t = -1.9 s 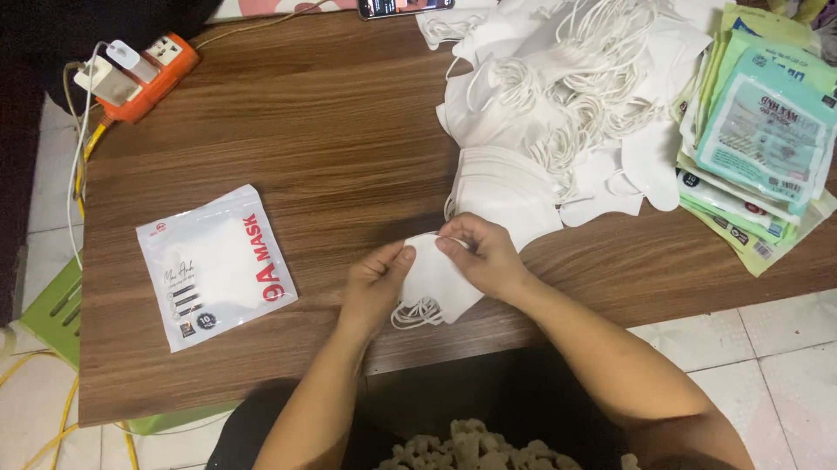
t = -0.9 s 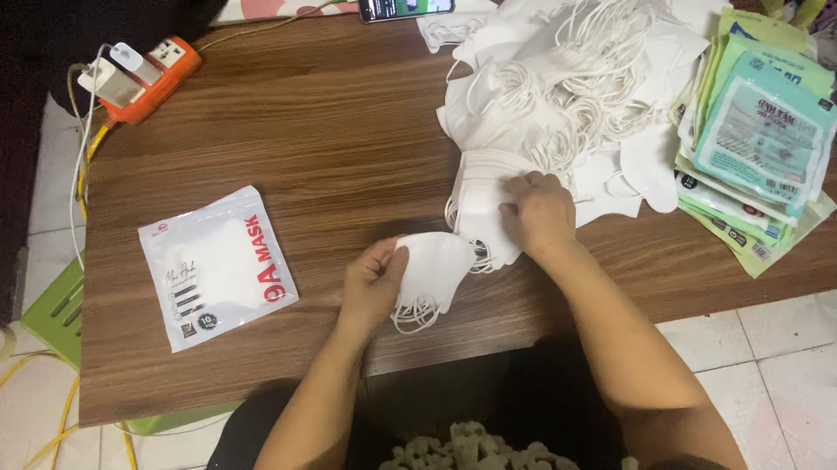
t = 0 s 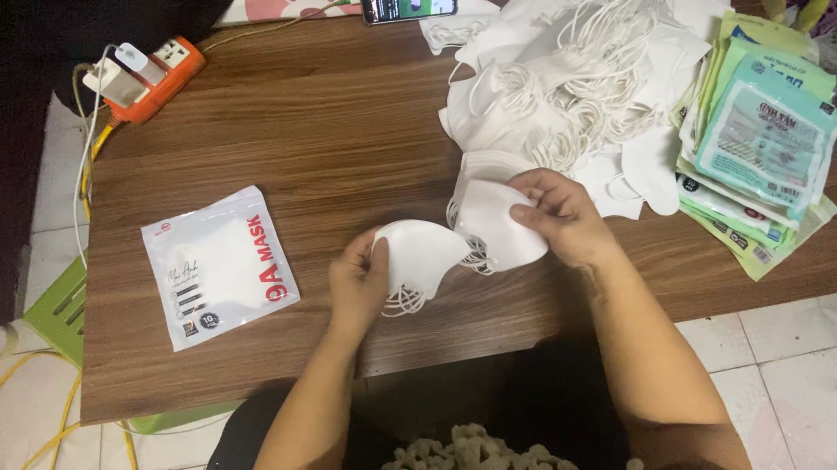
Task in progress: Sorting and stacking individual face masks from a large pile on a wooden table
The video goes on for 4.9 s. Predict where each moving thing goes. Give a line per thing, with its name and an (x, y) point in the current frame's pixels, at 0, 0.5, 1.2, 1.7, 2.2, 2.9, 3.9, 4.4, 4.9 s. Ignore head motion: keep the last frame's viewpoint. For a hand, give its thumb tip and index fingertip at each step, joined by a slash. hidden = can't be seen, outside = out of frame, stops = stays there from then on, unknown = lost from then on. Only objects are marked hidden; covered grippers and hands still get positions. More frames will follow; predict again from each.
stack of white face masks: (417, 260) (418, 278) (431, 278) (432, 277) (428, 272) (408, 268) (421, 278) (415, 272) (408, 291)
white face mask: (498, 225) (462, 265) (436, 277) hidden hidden hidden hidden hidden hidden
white face mask: hidden hidden (516, 209) (516, 209) (488, 220) (451, 263) (425, 275) hidden hidden
white face mask: hidden hidden hidden hidden hidden (512, 198) (487, 218) (496, 218) (449, 272)
left hand: (382, 243)/(387, 232) (403, 249)/(411, 238) (407, 251)/(416, 242) (418, 261)/(415, 237) (403, 252)/(409, 232) (401, 249)/(409, 246) (404, 243)/(412, 253) (391, 243)/(402, 246) (404, 246)/(417, 248)
right hand: (512, 213)/(510, 188) (466, 245)/(461, 230) (440, 252)/(445, 241) (441, 247)/(447, 237) (506, 223)/(511, 197) (460, 244)/(458, 237) (505, 212)/(507, 191) (509, 191)/(511, 181) (460, 237)/(459, 229)

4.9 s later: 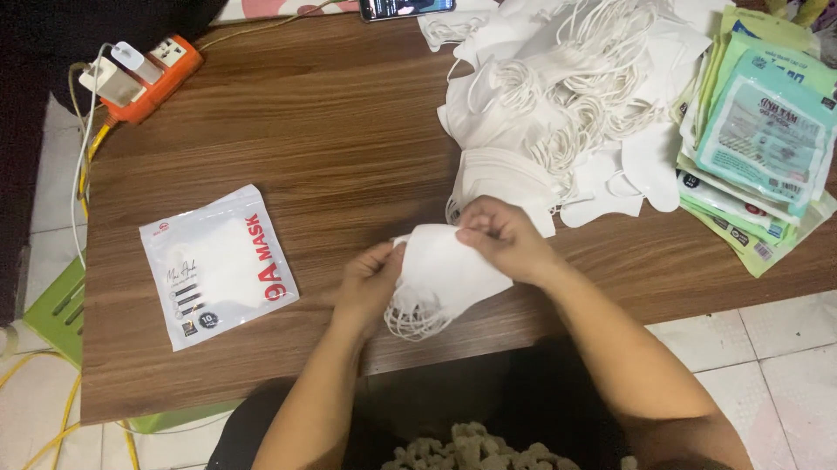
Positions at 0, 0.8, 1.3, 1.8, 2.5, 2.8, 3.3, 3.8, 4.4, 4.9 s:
stack of white face masks: (408, 290) (427, 298) (414, 280) (433, 277) (420, 267) (410, 260) (432, 284) (432, 280) (414, 269) (426, 278)
white face mask: (449, 272) (436, 285) (464, 280) (441, 275) hidden hidden hidden hidden hidden hidden
white face mask: hidden (501, 202) (501, 202) (501, 202) (493, 221) (481, 267) (444, 279) (440, 279) hidden hidden
white face mask: hidden hidden hidden hidden hidden hidden (508, 200) (489, 212) (498, 214) (431, 268)
left hand: (403, 245)/(417, 247) (422, 254)/(430, 256) (400, 242)/(408, 241) (416, 258)/(411, 246) (395, 261)/(402, 247) (394, 246)/(397, 240) (415, 263)/(415, 263) (410, 259)/(412, 261) (397, 249)/(398, 252) (410, 257)/(409, 250)
right hand: (460, 236)/(459, 227) (445, 241)/(445, 238) (468, 244)/(466, 236) (477, 218)/(480, 206) (507, 200)/(512, 197) (478, 237)/(482, 226) (450, 242)/(449, 233) (513, 208)/(517, 191) (518, 186)/(525, 177) (439, 249)/(437, 224)

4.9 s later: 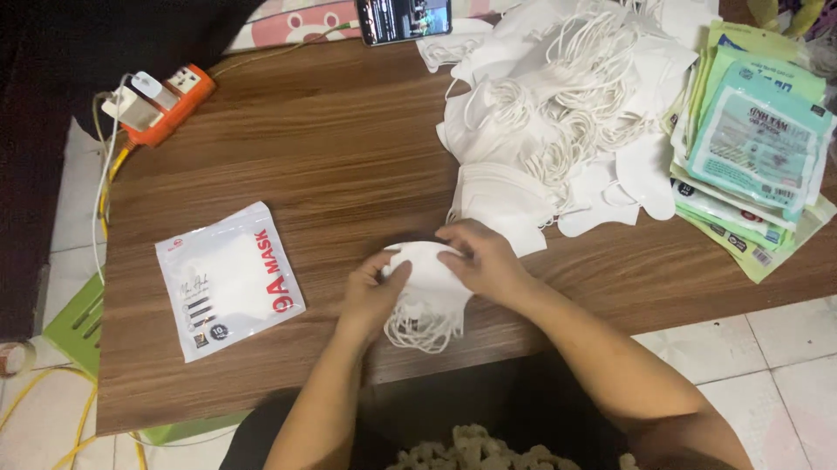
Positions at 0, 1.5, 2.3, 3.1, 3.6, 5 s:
stack of white face masks: (428, 287) (406, 275) (415, 278) (396, 274) (402, 284) (406, 285)
left hand: (412, 267)/(411, 261) (361, 219)/(394, 234) (377, 251)/(392, 235) (359, 239)/(372, 248) (369, 241)/(387, 255) (375, 243)/(391, 256)
right hand: (440, 259)/(437, 235) (418, 262)/(412, 249) (424, 279)/(425, 258) (424, 259)/(416, 247) (435, 258)/(425, 243) (434, 259)/(429, 221)

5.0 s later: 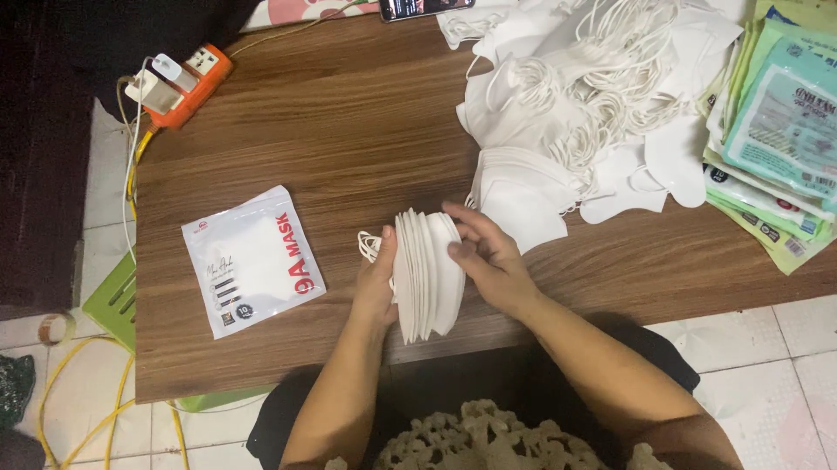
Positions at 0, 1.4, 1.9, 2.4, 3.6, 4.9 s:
stack of white face masks: (424, 272) (427, 274) (429, 277) (428, 277) (430, 278) (423, 248)
left hand: (393, 229)/(409, 242) (399, 226)/(408, 235) (399, 228)/(404, 238) (402, 228)/(410, 237) (399, 231)/(408, 240) (397, 316)/(368, 211)
right hand: (452, 247)/(447, 207) (448, 249)/(435, 233) (443, 261)/(441, 235) (448, 252)/(434, 233) (448, 253)/(440, 219) (433, 270)/(438, 245)

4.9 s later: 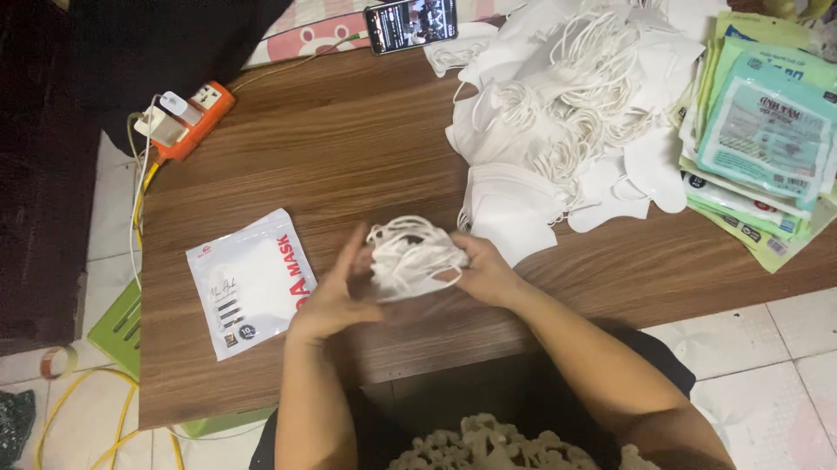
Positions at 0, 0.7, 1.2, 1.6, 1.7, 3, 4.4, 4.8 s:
stack of white face masks: (415, 260) (425, 268) (419, 269) (418, 268) (418, 268) (235, 252) (338, 209) (447, 253)
teal plastic mask pouch: (766, 134) (766, 134) (766, 134) (766, 134) (766, 134) (689, 94) (404, 264) (362, 250)
left hand: (391, 324)/(362, 227) (417, 279)/(405, 253) (413, 278)/(402, 245) (413, 269)/(401, 250) (417, 271)/(400, 240) (281, 271)/(264, 254) (370, 252)/(355, 241) (425, 324)/(407, 280)
right hand: (425, 281)/(429, 257) (421, 281)/(431, 231) (421, 272)/(429, 242) (419, 270)/(428, 247) (418, 270)/(428, 248) (655, 147)/(652, 110) (427, 201)/(407, 184) (451, 270)/(443, 243)

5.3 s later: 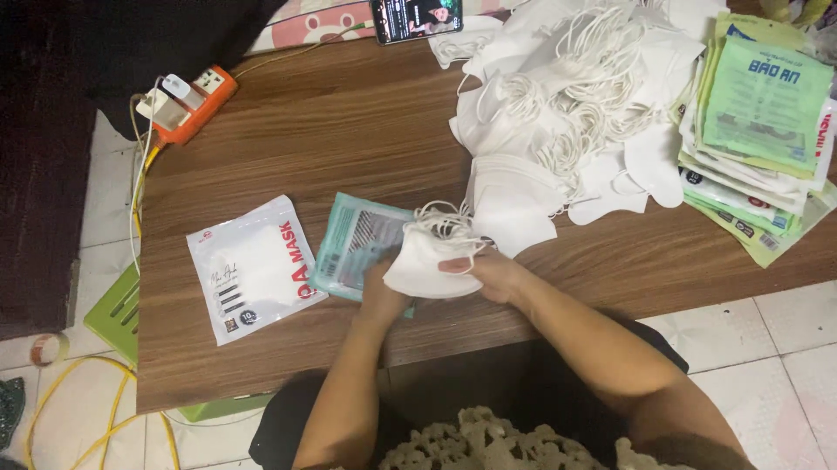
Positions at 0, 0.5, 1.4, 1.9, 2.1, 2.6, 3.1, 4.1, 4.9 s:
stack of white face masks: (435, 257) (431, 257) (405, 268) (445, 271) (422, 225) (359, 213) (340, 178) (250, 220) (250, 220)
white face mask: (513, 213) (513, 213) (513, 213) (513, 213) (513, 213) (513, 213) (513, 213) (484, 226) (442, 217)
teal plastic mask pouch: (365, 251) (367, 240) (406, 272) (454, 265) (432, 214) (362, 210) (340, 178) (250, 218) (250, 218)
left hand: (423, 273)/(413, 260) (392, 249)/(389, 250) (473, 285)/(477, 267) (424, 236)/(421, 229) (371, 202)/(376, 208) (304, 206)/(281, 196) (331, 213)/(317, 205) (447, 254)/(437, 223) (402, 236)/(411, 231)
right hand: (436, 264)/(431, 246) (445, 269)/(437, 254) (418, 265)/(415, 261) (463, 247)/(458, 226) (491, 198)/(507, 173) (355, 227)/(378, 199) (361, 187)/(394, 147) (477, 241)/(478, 241) (510, 195)/(507, 172)

